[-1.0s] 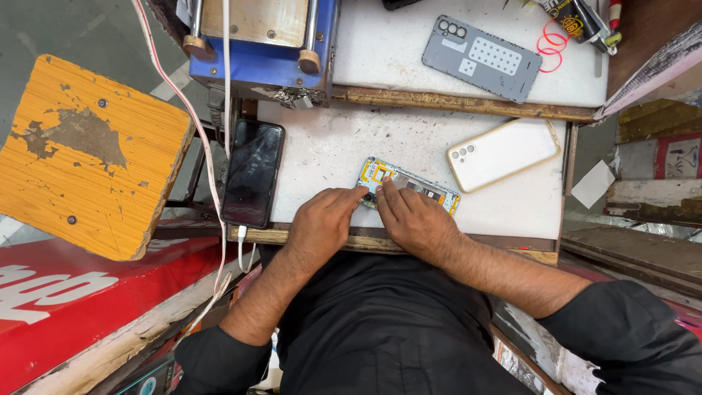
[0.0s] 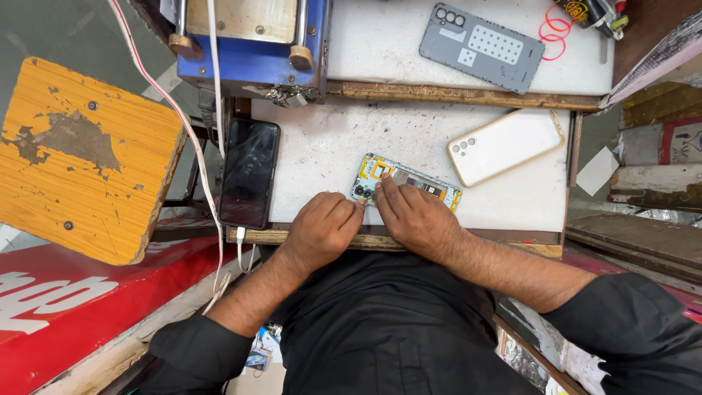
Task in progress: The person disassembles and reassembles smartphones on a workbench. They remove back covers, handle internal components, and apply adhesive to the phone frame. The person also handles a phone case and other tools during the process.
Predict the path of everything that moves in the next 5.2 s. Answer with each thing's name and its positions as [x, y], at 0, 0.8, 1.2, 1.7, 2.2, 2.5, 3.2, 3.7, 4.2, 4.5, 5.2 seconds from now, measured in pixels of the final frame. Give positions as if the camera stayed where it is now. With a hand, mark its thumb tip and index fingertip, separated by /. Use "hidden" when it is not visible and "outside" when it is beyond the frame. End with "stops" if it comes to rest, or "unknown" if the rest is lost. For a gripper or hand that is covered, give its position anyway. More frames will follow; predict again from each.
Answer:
left hand: [360, 209]/[360, 204] [358, 214]/[356, 210] [357, 208]/[357, 206] [326, 185]/[320, 173] [322, 181]/[316, 171] [329, 185]/[326, 173] [358, 198]/[352, 183] [361, 197]/[353, 186] [358, 199]/[355, 182] [357, 202]/[356, 181] [321, 189]/[315, 172]
right hand: [390, 206]/[381, 185] [391, 199]/[380, 179] [389, 198]/[381, 178] [378, 204]/[377, 181] [382, 193]/[373, 174] [379, 197]/[372, 175] [374, 202]/[382, 187] [376, 205]/[377, 183] [389, 206]/[382, 197] [383, 206]/[385, 204] [384, 223]/[389, 196]

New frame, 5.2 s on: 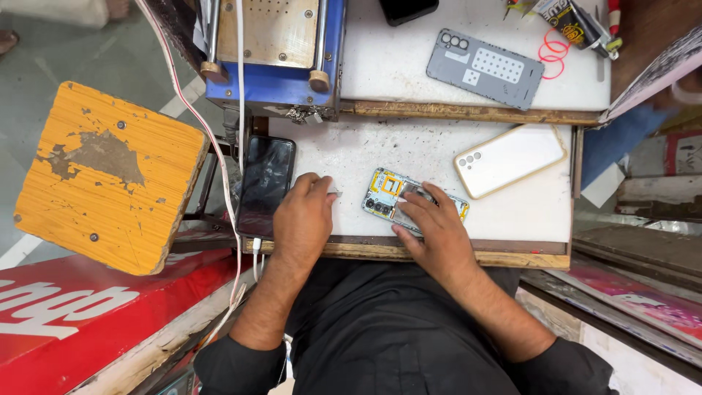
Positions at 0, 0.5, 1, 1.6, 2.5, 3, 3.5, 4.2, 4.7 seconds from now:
opened phone with exposed internals: [416, 202] [419, 191] [418, 178] [415, 181] [416, 180] [418, 184] [417, 180] [411, 178] [409, 187]
small black camera lens cover: [378, 206] [378, 206] [378, 206] [378, 206] [378, 206] [382, 202] [379, 198] [472, 187] [487, 189]
small thin metal blade: [336, 194] [337, 176] stops
left hand: [335, 197]/[330, 180] [312, 187]/[294, 169] [316, 191]/[301, 163] [354, 203]/[350, 202] [373, 203]/[381, 191] [375, 190]/[380, 188] [370, 191]/[373, 186] [374, 209]/[368, 164] [373, 208]/[376, 157]
right hand: [396, 229]/[401, 203] [407, 217]/[412, 179] [403, 213]/[404, 183] [393, 217]/[401, 196] [396, 215]/[399, 192] [395, 215]/[399, 194] [400, 206]/[404, 196] [489, 191]/[486, 178] [508, 192]/[504, 182]

